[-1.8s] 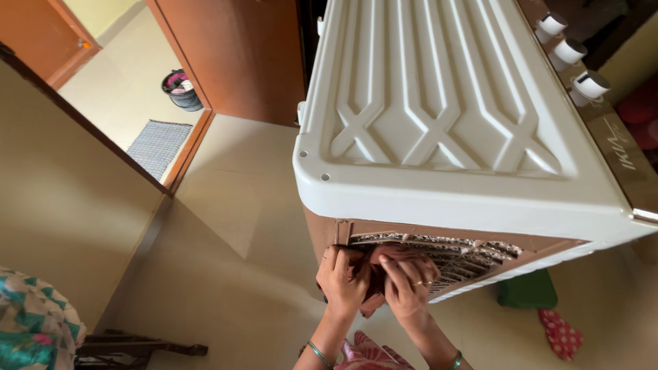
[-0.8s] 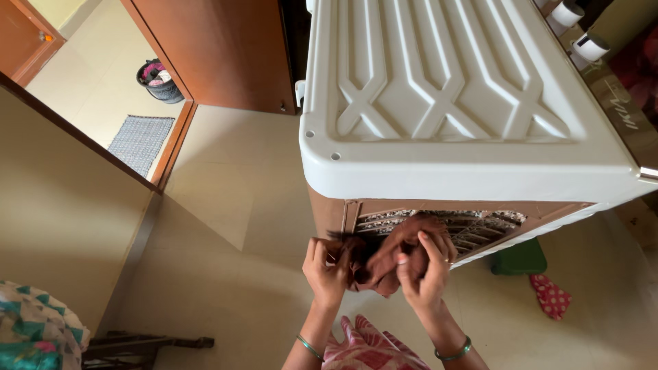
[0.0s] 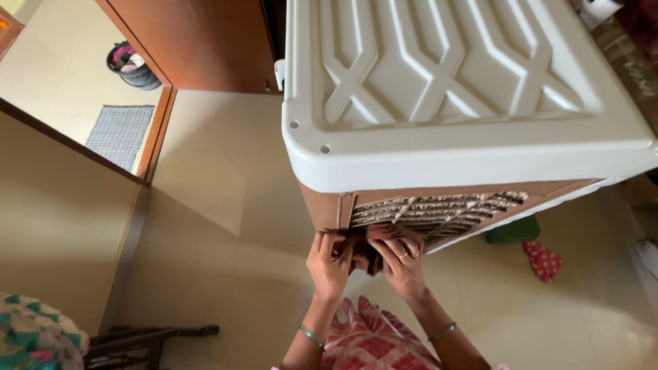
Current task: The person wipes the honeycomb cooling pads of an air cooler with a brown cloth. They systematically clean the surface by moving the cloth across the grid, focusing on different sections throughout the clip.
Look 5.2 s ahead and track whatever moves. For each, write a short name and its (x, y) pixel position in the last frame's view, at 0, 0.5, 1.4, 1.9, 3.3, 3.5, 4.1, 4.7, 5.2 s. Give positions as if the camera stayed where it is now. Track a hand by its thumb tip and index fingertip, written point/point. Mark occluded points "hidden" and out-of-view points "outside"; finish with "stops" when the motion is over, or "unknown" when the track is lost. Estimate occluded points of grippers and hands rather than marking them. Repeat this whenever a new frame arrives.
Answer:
brown cloth: (365, 252) (352, 242) (399, 252) (400, 255) (417, 247) (420, 247) (420, 250) (416, 250) (412, 250)
left hand: (349, 242)/(342, 240) (341, 239)/(336, 233) (368, 242)/(360, 236) (370, 237)/(363, 234) (368, 239)/(359, 239) (369, 242)/(361, 241) (372, 243)/(369, 238) stops
right hand: (387, 252)/(373, 240) (361, 251)/(353, 239) (443, 236)/(449, 230) (436, 238)/(438, 230) (465, 234)/(480, 228) (463, 236)/(474, 228) (465, 234)/(471, 227) (460, 232)/(466, 229) (458, 237)/(464, 231)

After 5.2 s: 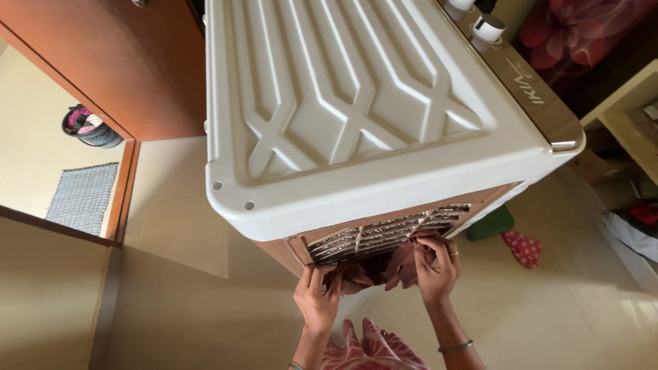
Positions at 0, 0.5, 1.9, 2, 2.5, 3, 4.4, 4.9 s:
brown cloth: (378, 269) (378, 270) (372, 275) (361, 278) (364, 280) (360, 281) (338, 292) (326, 293)
left hand: (336, 272)/(331, 268) (336, 271)/(330, 269) (332, 275)/(325, 272) (331, 277)/(327, 273) (332, 277)/(325, 275) (329, 276)/(321, 272) (317, 287)/(311, 282) (316, 291)/(313, 284)
right hand: (422, 246)/(426, 240) (419, 245)/(423, 241) (403, 251)/(406, 245) (385, 255)/(386, 251) (402, 254)/(402, 250) (387, 256)/(388, 251) (351, 265)/(349, 260) (338, 276)/(329, 266)

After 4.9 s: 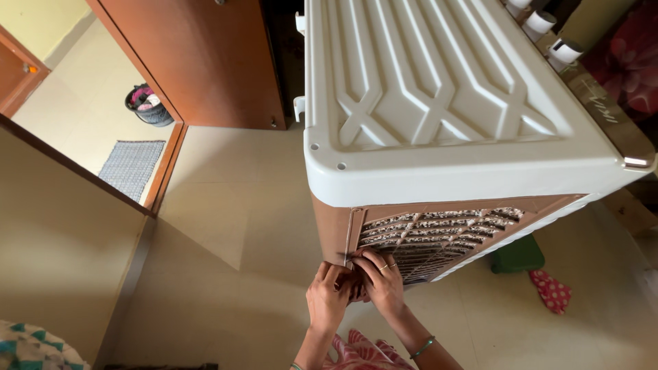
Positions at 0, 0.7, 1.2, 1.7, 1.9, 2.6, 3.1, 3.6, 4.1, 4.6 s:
brown cloth: (356, 285) (359, 292) (359, 286) (388, 285) (392, 289) (365, 314) (409, 278) (389, 274) (392, 275) (439, 267)
left hand: (347, 280)/(346, 273) (351, 280)/(346, 274) (349, 277)/(347, 270) (364, 276)/(357, 271) (363, 275)/(361, 268) (384, 284)/(375, 281) (384, 285)/(382, 270) (398, 317)/(402, 292) (390, 300)/(379, 286) (413, 298)/(404, 285)
right hand: (367, 273)/(362, 261) (367, 266)/(364, 259) (366, 283)/(361, 267) (421, 274)/(420, 265) (426, 279)/(427, 271) (377, 314)/(372, 304) (449, 285)/(430, 271) (379, 230)/(380, 222) (399, 221)/(382, 214) (482, 211)/(474, 210)

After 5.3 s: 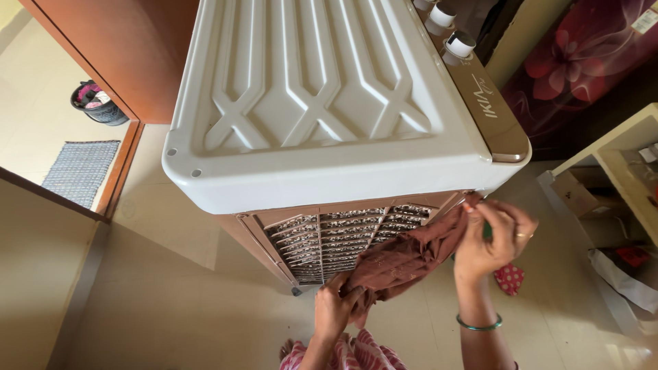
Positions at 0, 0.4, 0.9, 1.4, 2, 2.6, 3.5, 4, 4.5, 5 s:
brown cloth: (401, 262) (373, 268) (355, 283) (350, 268) (352, 271) (340, 286) (357, 269) (342, 279) (352, 255) (344, 260)
left hand: (360, 288)/(352, 273) (341, 296)/(339, 291) (324, 293)/(320, 285) (313, 277)/(308, 269) (311, 281)/(308, 269) (303, 284)/(294, 270) (328, 278)/(320, 263) (331, 284)/(324, 270) (338, 285)/(336, 277) (319, 277)/(320, 272)
right hand: (473, 201)/(479, 204) (428, 226)/(434, 222) (401, 250)/(415, 245) (389, 254)/(396, 251) (383, 266)/(399, 266) (387, 270)/(388, 264) (363, 246)/(362, 233) (341, 252)/(340, 244) (346, 260)/(343, 250) (325, 267)/(339, 255)

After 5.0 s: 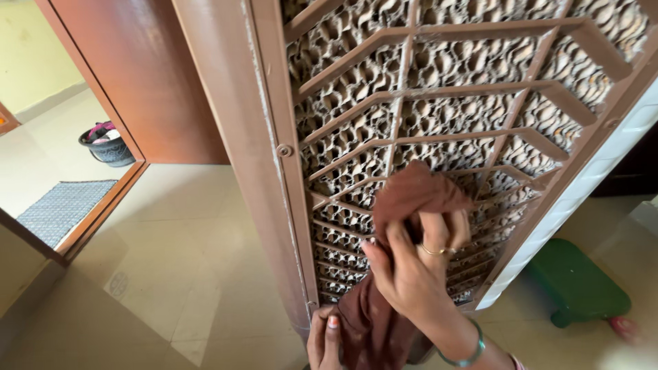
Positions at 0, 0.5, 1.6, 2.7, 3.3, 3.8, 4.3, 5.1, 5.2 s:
brown cloth: (391, 267) (354, 256) (350, 314) (334, 283) (386, 266) (377, 275) (377, 305) (389, 273) (385, 277)
left hand: (344, 324)/(345, 316) (348, 322)/(342, 313) (341, 315)/(342, 308) (327, 308)/(337, 296) (332, 305)/(338, 302) (341, 304)/(333, 273) (387, 274)/(366, 229) (373, 264)/(367, 227) (372, 262)/(368, 226)
right hand: (365, 244)/(389, 222) (334, 229)/(314, 215) (327, 202)/(328, 183) (300, 177)/(298, 158) (440, 103)/(434, 86) (418, 139)/(407, 110) (396, 147)/(375, 107) (460, 163)/(450, 109) (446, 166)/(447, 109)

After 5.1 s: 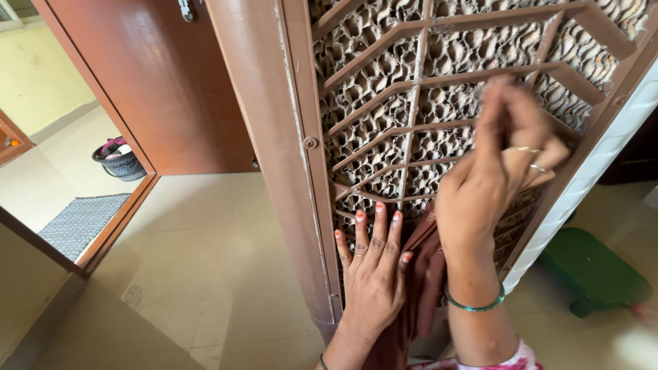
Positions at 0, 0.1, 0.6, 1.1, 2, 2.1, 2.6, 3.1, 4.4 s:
brown cloth: (426, 257) (422, 262) (420, 275) (423, 256) (434, 259) (438, 263) (466, 237) (431, 281) (427, 266)
left hand: (403, 251)/(395, 214) (401, 250)/(397, 214) (406, 255)/(398, 217) (389, 253)/(396, 218) (399, 251)/(400, 222) (396, 252)/(401, 224) (400, 258)/(401, 237) (394, 258)/(399, 230) (394, 255)/(401, 227)
right hand: (492, 143)/(484, 86) (478, 146)/(483, 85) (460, 105)/(447, 41) (453, 95)/(428, 29) (441, 129)/(427, 96) (462, 129)/(440, 94) (420, 182)/(421, 138) (443, 177)/(435, 144) (440, 158)/(423, 143)

